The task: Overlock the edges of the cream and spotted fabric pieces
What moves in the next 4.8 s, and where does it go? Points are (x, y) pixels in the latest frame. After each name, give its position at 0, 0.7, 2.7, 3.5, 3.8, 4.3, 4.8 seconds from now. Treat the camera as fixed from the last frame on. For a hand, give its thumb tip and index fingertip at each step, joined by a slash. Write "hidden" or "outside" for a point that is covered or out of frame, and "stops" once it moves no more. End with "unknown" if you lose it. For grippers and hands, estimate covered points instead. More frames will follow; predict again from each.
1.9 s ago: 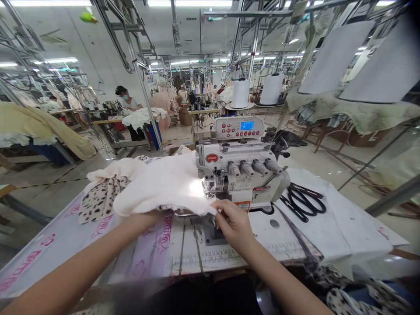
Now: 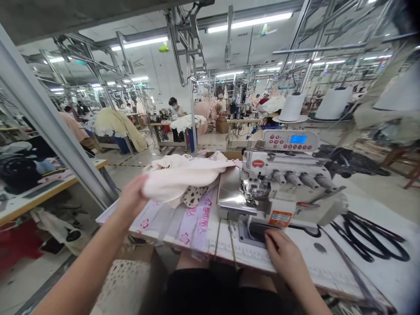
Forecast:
cream and spotted fleece hood: (182, 181) (166, 205) (142, 272) (164, 263) (161, 265) (136, 266) (138, 276)
left hand: (156, 177)/(166, 180) (207, 204)/(214, 189) (46, 246)/(60, 240) (133, 235)/(132, 222) (119, 234)/(123, 235) (88, 220)/(89, 224) (144, 217)/(147, 221)
right hand: (268, 235)/(265, 235) (212, 245)/(206, 240) (206, 212)/(205, 204) (187, 223)/(191, 216) (189, 214)/(190, 218) (184, 215)/(196, 223) (150, 245)/(156, 236)

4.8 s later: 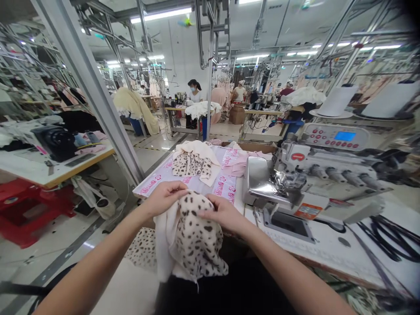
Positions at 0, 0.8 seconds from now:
cream and spotted fleece hood: (189, 236) (150, 227)
left hand: (189, 191)/(189, 195) (38, 283)/(33, 282)
right hand: (198, 215)/(198, 208) (197, 189)/(199, 190)

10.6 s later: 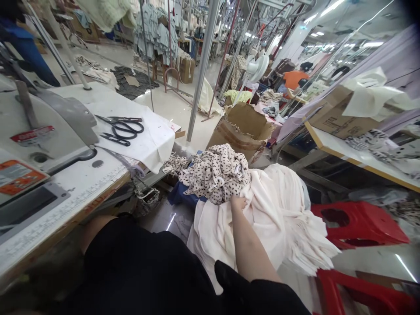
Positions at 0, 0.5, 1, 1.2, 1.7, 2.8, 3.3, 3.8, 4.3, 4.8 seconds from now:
plain cream fleece piece: (253, 197) (260, 194) outside outside hidden hidden outside hidden hidden outside
right hand: (235, 193)/(238, 193) (249, 184)/(249, 184) outside outside outside unknown

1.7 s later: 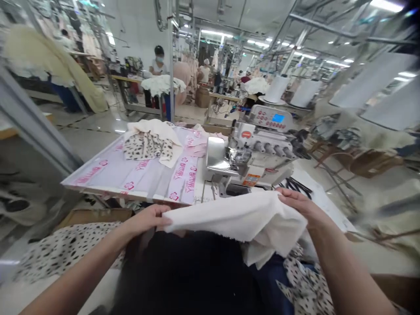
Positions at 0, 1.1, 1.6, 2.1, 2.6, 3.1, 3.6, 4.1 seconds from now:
plain cream fleece piece: (243, 220) (200, 208) (176, 219) (182, 211) (210, 210) (211, 201) (210, 204) (187, 196)
left hand: (172, 224)/(174, 222) (164, 149)/(163, 159) (159, 165)/(161, 167) (184, 163)/(183, 163) (226, 162)/(224, 164) (226, 153)/(223, 155) (189, 224)/(183, 218) (174, 199)/(176, 193)
right hand: (278, 198)/(276, 198) (205, 237)/(200, 238) (191, 225)/(190, 213) (185, 226)/(186, 234) (210, 237)/(202, 238) (217, 220)/(210, 221) (209, 238)/(204, 233) (217, 194)/(206, 181)

